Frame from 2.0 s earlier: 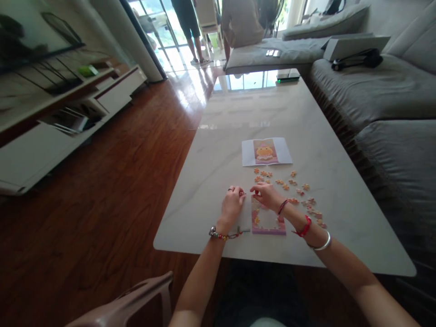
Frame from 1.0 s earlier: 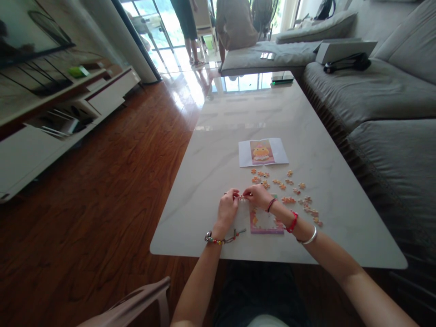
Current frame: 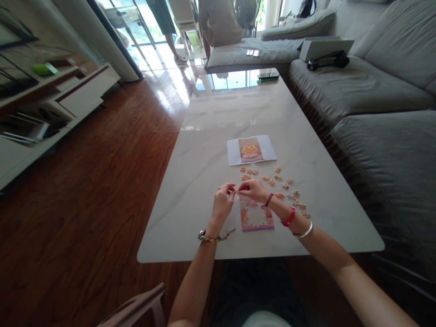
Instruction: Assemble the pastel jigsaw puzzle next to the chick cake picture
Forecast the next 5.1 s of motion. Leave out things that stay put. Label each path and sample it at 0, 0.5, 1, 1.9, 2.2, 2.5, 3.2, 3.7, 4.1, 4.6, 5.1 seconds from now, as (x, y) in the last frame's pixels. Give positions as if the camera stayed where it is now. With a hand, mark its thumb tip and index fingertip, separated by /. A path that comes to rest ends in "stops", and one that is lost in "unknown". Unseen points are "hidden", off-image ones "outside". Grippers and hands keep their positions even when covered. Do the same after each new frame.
pink puzzle piece: (236, 192) (234, 190) (284, 189) (263, 190) (270, 193) (266, 193) (256, 201) (258, 200) (257, 199) stops
pastel puzzle piece: (296, 194) (296, 194) (297, 194) (298, 192) (290, 194) (294, 194) (261, 200) stops
left hand: (234, 191)/(236, 187) (232, 191)/(233, 186) (279, 194)/(281, 190) (256, 195)/(258, 192) (263, 198)/(265, 196) (260, 198)/(262, 196) (252, 203)/(253, 200) (255, 201)/(258, 200) (255, 210)/(261, 203) stops
right hand: (240, 193)/(239, 193) (238, 191)/(235, 191) (286, 194)/(283, 194) (301, 196)/(297, 191) (292, 198)/(290, 195) (296, 195)/(293, 194) (261, 200)/(260, 196) (261, 201)/(260, 202) (263, 200)/(262, 201) (262, 201)/(261, 204) (263, 209)/(258, 206)

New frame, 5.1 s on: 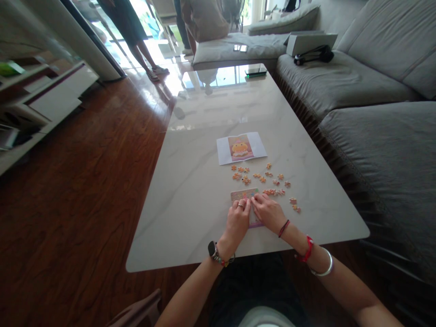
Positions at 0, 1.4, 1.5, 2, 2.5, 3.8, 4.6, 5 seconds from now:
yellow-orange puzzle piece: hidden hidden hidden hidden hidden (245, 178) (242, 206) (243, 208)
left hand: (248, 210)/(251, 202) (268, 192)/(268, 193) (268, 192)/(268, 194) (270, 195)/(270, 188) (236, 179)/(237, 173) (239, 198)/(239, 192) (240, 210)/(240, 207) (240, 211)/(240, 207)
right hand: (254, 207)/(250, 204) (275, 194)/(273, 192) (275, 195)/(274, 193) (276, 194)/(273, 190) (252, 173)/(248, 171) (246, 177)/(244, 177) (244, 208)/(242, 205) (247, 210)/(245, 210)

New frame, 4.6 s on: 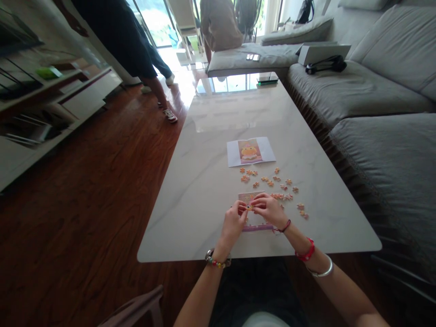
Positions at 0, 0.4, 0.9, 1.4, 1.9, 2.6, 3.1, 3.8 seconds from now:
yellow-orange puzzle piece: (249, 207) (250, 209) (255, 204) stops
left hand: (248, 211)/(247, 207) (247, 212)/(248, 208) (251, 213)/(256, 204) (253, 216)/(258, 207) (252, 215)/(258, 207) (252, 210)/(255, 204) (253, 211)/(254, 208) (254, 211)/(253, 204)
right hand: (252, 208)/(250, 206) (254, 211)/(253, 211) (260, 207)/(257, 207) (262, 208)/(259, 206) stops

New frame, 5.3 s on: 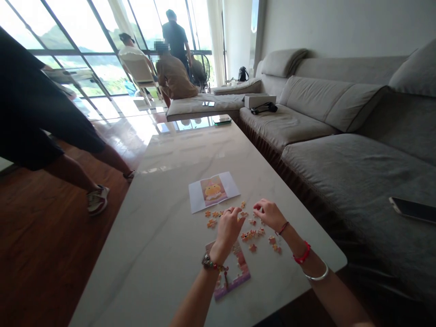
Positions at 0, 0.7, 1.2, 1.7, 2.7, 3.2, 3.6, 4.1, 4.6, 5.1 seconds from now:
yellow-orange puzzle piece: (255, 211) (234, 243) (220, 259) (219, 259) (219, 262) (233, 253) (237, 246) (232, 254) (231, 255) (236, 254)
left hand: (242, 219)/(242, 212) (226, 267)/(226, 259) (217, 272)/(217, 264) (217, 272)/(217, 262) (217, 271)/(218, 263) (224, 268)/(225, 254) (228, 272)/(230, 255) stops
right hand: (255, 211)/(254, 210) (235, 240)/(233, 243) (225, 255)/(221, 259) (223, 260)/(217, 256) (221, 258)/(222, 261) (233, 250)/(232, 252) (241, 246)/(237, 245) (235, 252)/(235, 254) (237, 255)/(232, 253) (240, 251)/(233, 252)

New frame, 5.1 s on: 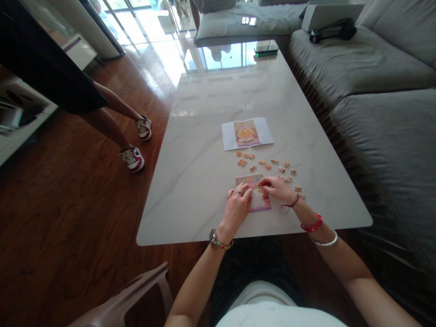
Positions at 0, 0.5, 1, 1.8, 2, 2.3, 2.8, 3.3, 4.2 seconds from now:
yellow-orange puzzle piece: (260, 189) (263, 173) (268, 150) (262, 151) (262, 152) (262, 151) (261, 152) (264, 167) (259, 160)
left hand: (250, 198)/(255, 190) (254, 188)/(258, 180) (259, 156)/(261, 152) (251, 156)/(253, 155) (251, 157)/(252, 156) (251, 157)/(252, 156) (249, 159)/(251, 157) (251, 176)/(253, 171) (243, 170)/(249, 166)
right hand: (264, 188)/(258, 187) (266, 174)/(261, 173) (268, 152)/(266, 149) (263, 153)/(260, 151) (262, 153)/(260, 151) (262, 154)/(260, 151) (262, 154)/(261, 152) (264, 172)/(263, 169) (260, 163)/(257, 162)

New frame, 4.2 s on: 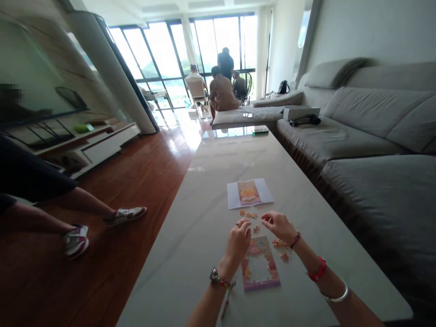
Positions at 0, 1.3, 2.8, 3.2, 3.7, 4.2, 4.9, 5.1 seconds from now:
yellow-orange puzzle piece: (263, 220) (268, 232) (253, 273) (253, 276) hidden hidden hidden hidden
orange puzzle piece with dark spot: hidden hidden (279, 242) (279, 242) (279, 242) (279, 242) (286, 251) (288, 252)
left hand: (248, 231)/(254, 226) (252, 253)/(257, 246) (248, 299)/(255, 280) (251, 300)/(257, 283) (252, 294)/(260, 281) (254, 252)/(258, 250) (278, 256)/(284, 247) (276, 255)/(284, 244)
right hand: (264, 223)/(261, 222) (269, 237)/(265, 233) (255, 277)/(258, 280) (261, 296)/(254, 284) (268, 294)/(260, 289) (290, 242)/(285, 241) (287, 252)/(285, 250) (288, 245)/(284, 241)

